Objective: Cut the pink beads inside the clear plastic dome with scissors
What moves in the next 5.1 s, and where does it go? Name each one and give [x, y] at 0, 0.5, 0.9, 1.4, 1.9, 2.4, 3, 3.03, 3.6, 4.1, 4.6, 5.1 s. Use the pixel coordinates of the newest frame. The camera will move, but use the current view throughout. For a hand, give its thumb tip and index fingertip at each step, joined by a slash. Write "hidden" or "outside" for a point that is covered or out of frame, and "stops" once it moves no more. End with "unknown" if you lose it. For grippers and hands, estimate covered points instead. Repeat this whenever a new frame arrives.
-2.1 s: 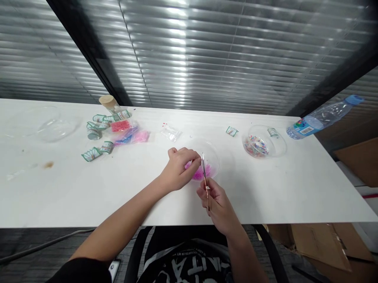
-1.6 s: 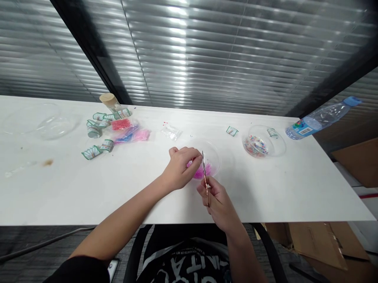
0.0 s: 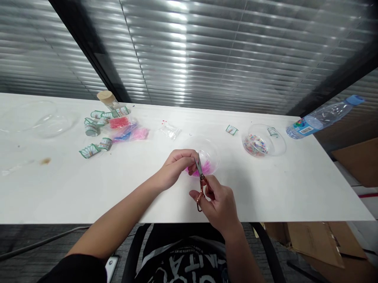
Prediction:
rose-gold scissors: [202, 180] [202, 180] [203, 180] [206, 184] [208, 185] [207, 185] [207, 184] [207, 184] [208, 180] [208, 179] [208, 178] [228, 175]
left hand: [195, 162]/[194, 171] [196, 162]/[195, 172] [200, 160]/[197, 173] [199, 163]/[204, 154] [201, 165]/[202, 153] [201, 166]/[202, 154] [202, 166]/[204, 152] [202, 166]/[204, 151] [201, 161]/[205, 160] [199, 159]/[202, 159] [198, 156]/[200, 158] [190, 152]/[197, 154]
right hand: [192, 192]/[201, 190] [192, 191]/[202, 190] [193, 193]/[201, 193] [199, 199]/[201, 200] [205, 201]/[203, 203] [206, 203]/[202, 202] [203, 200]/[202, 201] [203, 199]/[202, 201] [200, 187]/[202, 191] [199, 186]/[202, 190] [200, 186]/[198, 188] [217, 184]/[220, 173]

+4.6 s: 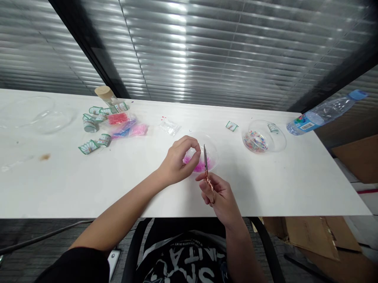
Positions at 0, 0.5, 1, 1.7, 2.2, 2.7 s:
rose-gold scissors: [207, 174] [228, 170] [232, 163] [233, 166] [227, 164] [225, 172]
left hand: [197, 152]/[199, 154] [189, 148]/[196, 150] [198, 153]/[202, 156] [203, 147]/[207, 150] [204, 147]/[206, 149] [208, 142]/[212, 142]
right hand: [200, 181]/[197, 183] [217, 179]/[220, 168] [224, 170]/[227, 173] [225, 170]/[223, 172] [221, 170]/[225, 168] [223, 178]/[214, 172]

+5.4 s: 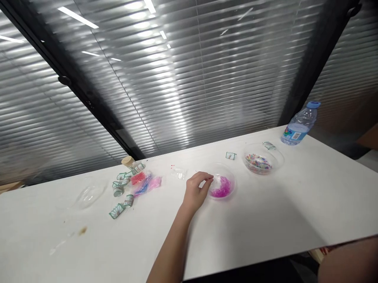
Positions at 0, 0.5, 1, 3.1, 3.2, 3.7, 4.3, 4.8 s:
rose-gold scissors: hidden hidden hidden hidden [245, 199] [237, 230] [232, 234] [232, 232]
clear plastic dome with pink beads: [220, 182] [228, 197] [233, 207] [219, 195] [219, 195] [219, 197] stops
left hand: [212, 179]/[214, 179] [215, 192]/[219, 193] [223, 203]/[225, 199] [210, 208]/[210, 204] [210, 207]/[210, 204] [211, 208]/[210, 205] [212, 209]/[211, 207] [212, 209]/[212, 208]

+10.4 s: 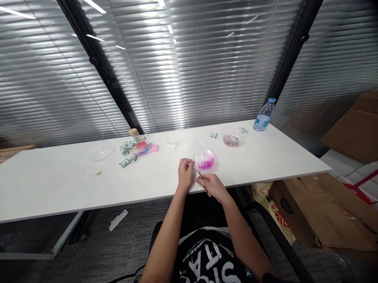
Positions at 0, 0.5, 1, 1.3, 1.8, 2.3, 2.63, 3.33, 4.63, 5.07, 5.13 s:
rose-gold scissors: [201, 178] [200, 178] [199, 177] [199, 176] [199, 177] [200, 177] [204, 175] [211, 170] hidden [200, 163] [200, 163]
right hand: [196, 179]/[198, 184] [196, 180]/[200, 186] [194, 181]/[201, 187] [194, 181]/[202, 187] [194, 180]/[201, 186] [195, 180]/[201, 186] [198, 177]/[204, 184] [206, 172]/[210, 177] unknown

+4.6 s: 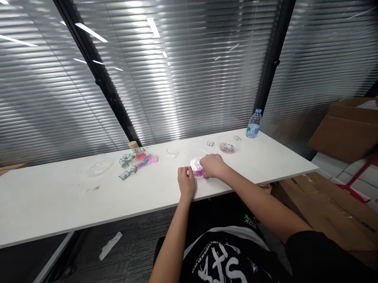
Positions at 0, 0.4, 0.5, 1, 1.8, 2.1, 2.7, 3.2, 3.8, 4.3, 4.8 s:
rose-gold scissors: hidden [200, 170] [200, 170] [199, 169] [199, 170] [199, 170] [200, 170] [201, 170] [203, 168] [207, 180] [203, 182]

